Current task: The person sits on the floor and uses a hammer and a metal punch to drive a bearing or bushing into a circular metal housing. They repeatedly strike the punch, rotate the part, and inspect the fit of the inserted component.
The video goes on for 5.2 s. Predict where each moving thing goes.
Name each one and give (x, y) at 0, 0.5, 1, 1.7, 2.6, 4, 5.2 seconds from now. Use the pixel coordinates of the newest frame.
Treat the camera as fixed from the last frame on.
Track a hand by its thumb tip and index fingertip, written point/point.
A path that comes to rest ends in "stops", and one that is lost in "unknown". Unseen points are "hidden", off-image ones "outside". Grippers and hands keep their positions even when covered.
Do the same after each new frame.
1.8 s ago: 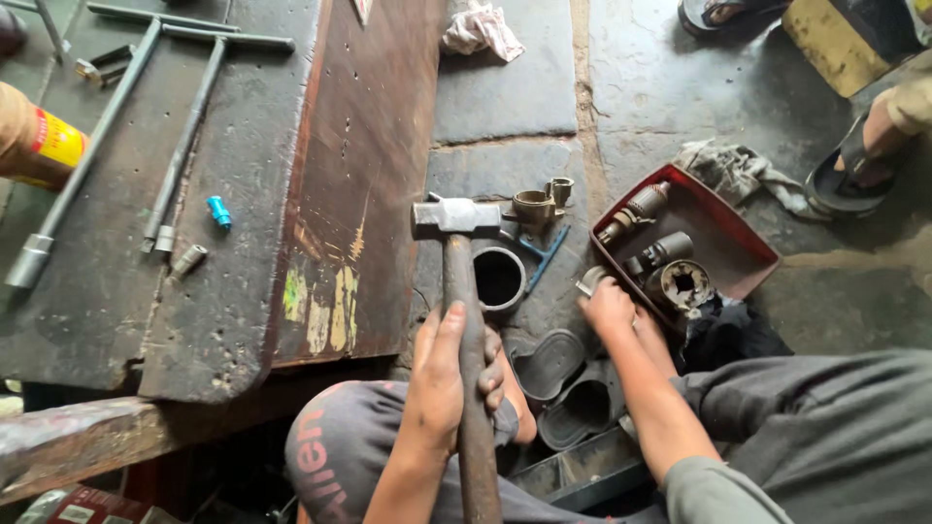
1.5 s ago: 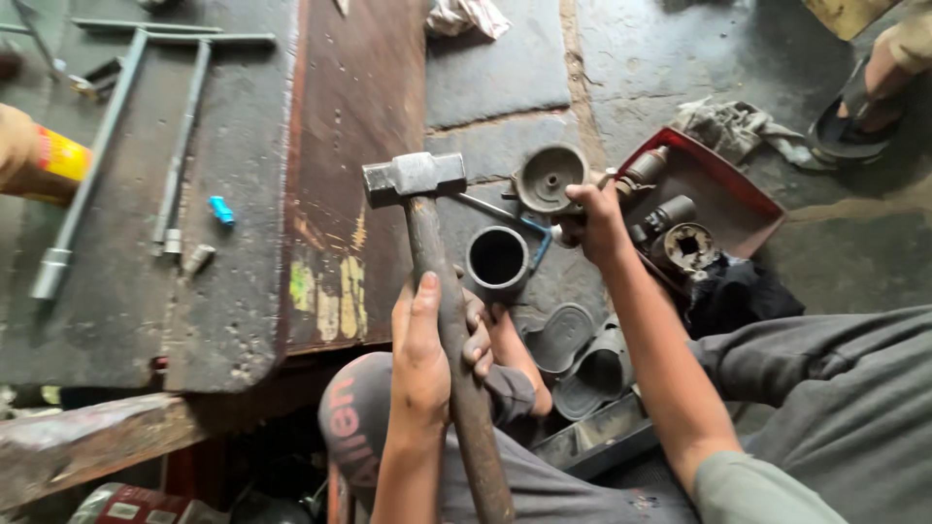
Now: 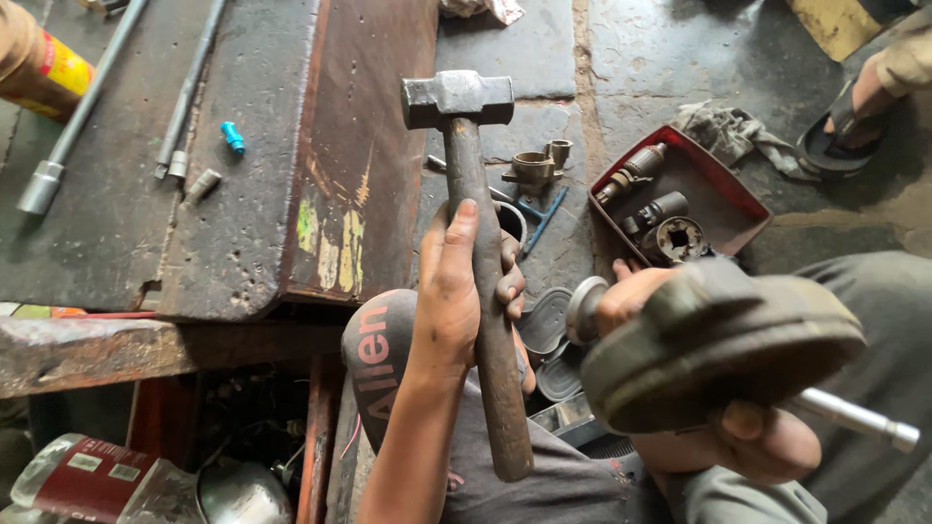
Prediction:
wooden-handled hammer: (475, 233) (505, 227) (544, 189) (475, 231) (493, 254) (552, 266) (553, 276)
round metal housing with bushing: (721, 349) (692, 364) (554, 396) (580, 177) (576, 262) stops
valve-shaped metal punch: (735, 371) (801, 488) (677, 302) (652, 178) (617, 247) (583, 253) hidden
left hand: (465, 201)/(489, 217) (498, 197)/(530, 213) (543, 170)/(553, 187) (471, 198)/(489, 208) (492, 213)/(505, 234) (570, 284)/(547, 274) (572, 288)/(543, 284)
right hand: (691, 412)/(671, 376) (663, 418)/(687, 398) (585, 348)/(624, 354) (612, 197)/(623, 175) (609, 232)/(615, 247) (564, 253)/(571, 259) (562, 254)/(569, 255)

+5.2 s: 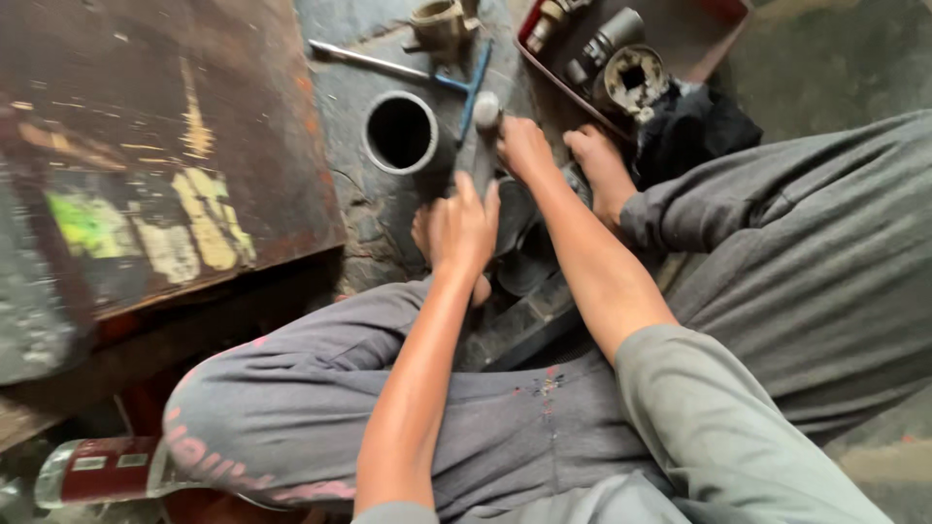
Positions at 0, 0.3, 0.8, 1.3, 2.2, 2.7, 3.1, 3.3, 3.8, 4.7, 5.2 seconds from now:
wooden-handled hammer: (478, 167) (478, 164) (484, 149) (332, 46) outside stops
round metal housing with bushing: (499, 144) (499, 144) (499, 144) (499, 144) (499, 144) (499, 144) (491, 133) (408, 11) hidden hidden hidden
valve-shaped metal punch: hidden hidden hidden (502, 43) outside hidden hidden hidden outside stops
left hand: (495, 179)/(464, 183) (496, 180)/(465, 182) (504, 172)/(471, 172) (360, 71)/(313, 50) outside (111, 49)/(16, 10) (153, 22)/outside outside (337, 129)/(343, 27) (316, 307)/(315, 136) (467, 168)/outside
right hand: (493, 132)/(503, 130) (496, 128)/(504, 124) (509, 127)/(508, 119) (491, 20)/(487, 24) outside (524, 136)/(544, 109) (498, 150)/(513, 104) outside/(471, 5) (739, 55)/(605, 16) (602, 240)/(580, 65) outside

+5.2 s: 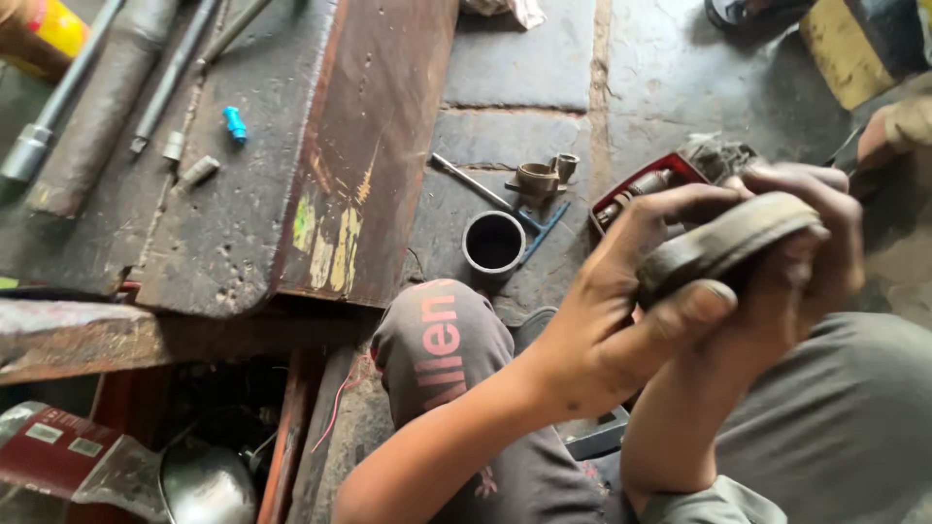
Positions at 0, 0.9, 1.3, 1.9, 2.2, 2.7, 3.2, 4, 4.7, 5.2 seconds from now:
round metal housing with bushing: (728, 250) (458, 142) (592, 58) (548, 86) (513, 116) (552, 84) (601, 75) (727, 31) (682, 104) (655, 16)
left hand: (723, 305)/(710, 219) (417, 156)/(489, 146) (492, 196)/(498, 131) (581, 116)/(543, 94) (564, 103)/(537, 90) (546, 138)/(542, 135) (466, 138)/(525, 111) (647, 271)/(546, 148) (690, 292)/(603, 186) (579, 212)/(567, 164)
right hand: (805, 254)/(750, 191) (435, 433)/(412, 397) (557, 169)/(564, 126) (548, 134)/(547, 97) (511, 125)/(513, 102) (583, 134)/(589, 118) (648, 114)/(674, 84) (631, 198)/(614, 189) (690, 216)/(666, 161) (705, 184)/(713, 159)

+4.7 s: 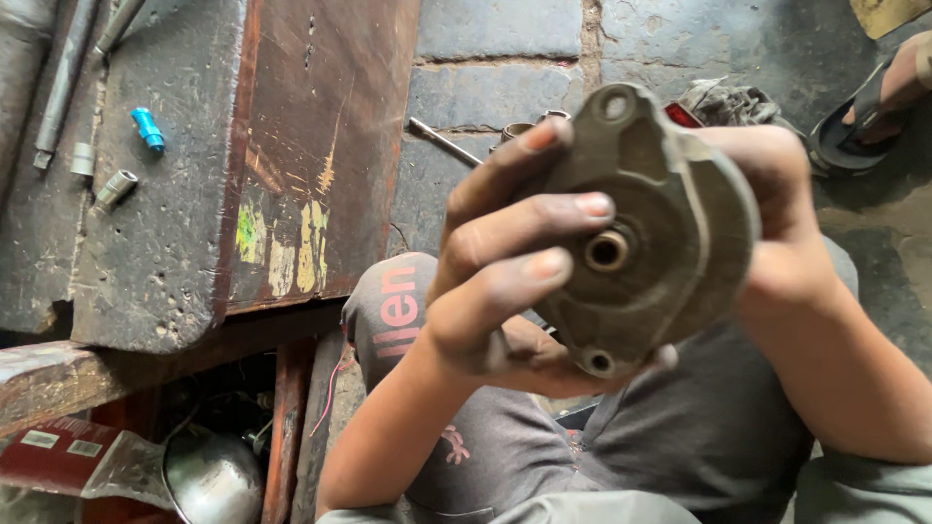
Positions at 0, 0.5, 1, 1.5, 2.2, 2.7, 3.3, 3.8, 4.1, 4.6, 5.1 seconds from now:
round metal housing with bushing: (638, 236) (577, 163) (615, 233) (645, 305) (643, 310) (631, 251) (650, 258) (677, 292) (650, 313) (613, 240) (574, 256)
left hand: (675, 351)/(556, 246) (538, 250)/(530, 173) (528, 318)/(548, 211) (525, 307)/(584, 203) (521, 314)/(586, 208) (533, 312)/(570, 189) (563, 372)/(557, 190) (662, 418)/(592, 224) (633, 413)/(572, 290) (580, 330)/(525, 249) (561, 297)/(518, 252)
right hand: (679, 243)/(651, 166) (699, 196)/(709, 165) (718, 269)/(742, 146) (711, 275)/(739, 144) (695, 263)/(731, 117) (702, 278)/(730, 122) (724, 267)/(734, 117) (696, 271)/(726, 140) (706, 268)/(706, 172) (632, 296)/(656, 152) (599, 291)/(605, 166)

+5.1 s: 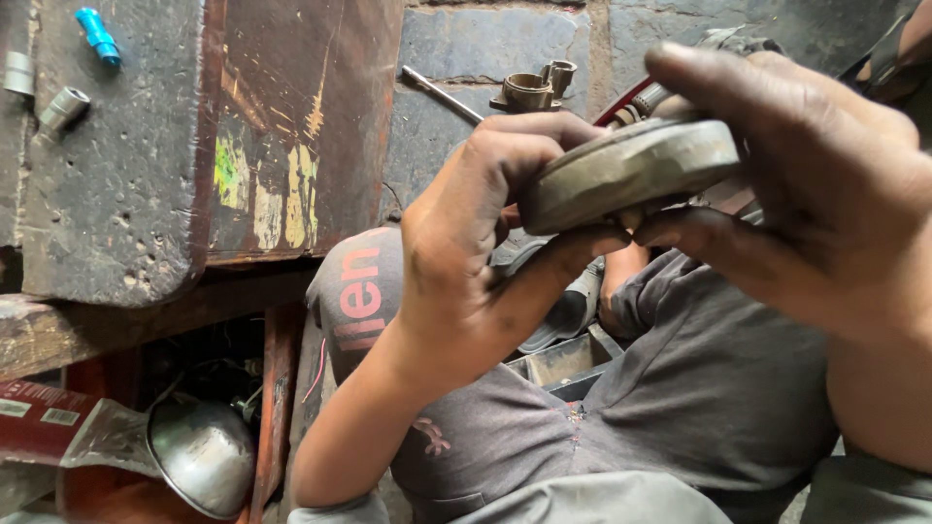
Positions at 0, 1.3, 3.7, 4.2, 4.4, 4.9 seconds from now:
wooden-handled hammer: hidden outside hidden (547, 272) (519, 295) (516, 317)
round metal housing with bushing: (629, 175) (594, 157) (568, 214) stops
valve-shaped metal punch: outside outside (595, 208) (585, 208) (586, 209) (577, 203)
left hand: (609, 227)/(564, 168) (509, 189)/(430, 82) unknown
right hand: (649, 222)/(676, 58) (594, 156)/(600, 149) (577, 205)/(591, 194) (566, 206)/(573, 202) (563, 201)/(571, 200) (558, 200)/(565, 197)

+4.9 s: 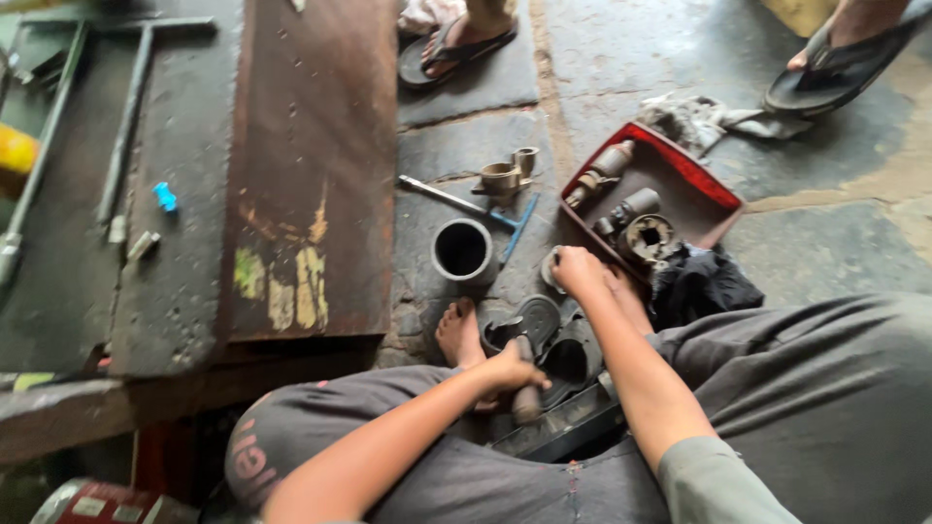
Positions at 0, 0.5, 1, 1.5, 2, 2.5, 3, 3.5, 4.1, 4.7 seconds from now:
wooden-handled hammer: (523, 371) (515, 347) (531, 287) (548, 274) (545, 293) (542, 271) (538, 291) (494, 270) (517, 297) (548, 304)
valve-shaped metal punch: (559, 258) (568, 254) (563, 260) (564, 260) (564, 259) (565, 259) (582, 254) (600, 248) (567, 264) (584, 254)
left hand: (555, 391)/(534, 365) (548, 340)/(525, 322) (544, 285)/(529, 291) (559, 280)/(547, 279) (558, 290)/(544, 291) (550, 278)/(540, 275) (554, 279)/(540, 276) (507, 243)/(504, 259) (534, 279)/(520, 283) (562, 288)/(546, 294)
right hand: (550, 259)/(556, 256) (551, 252)/(569, 240) (557, 255)/(561, 254) (560, 263)/(561, 246) (558, 272)/(557, 262) (554, 263)/(555, 254) (556, 258)/(551, 244) (593, 227)/(596, 235) (553, 261)/(564, 261) (565, 264)/(561, 257)

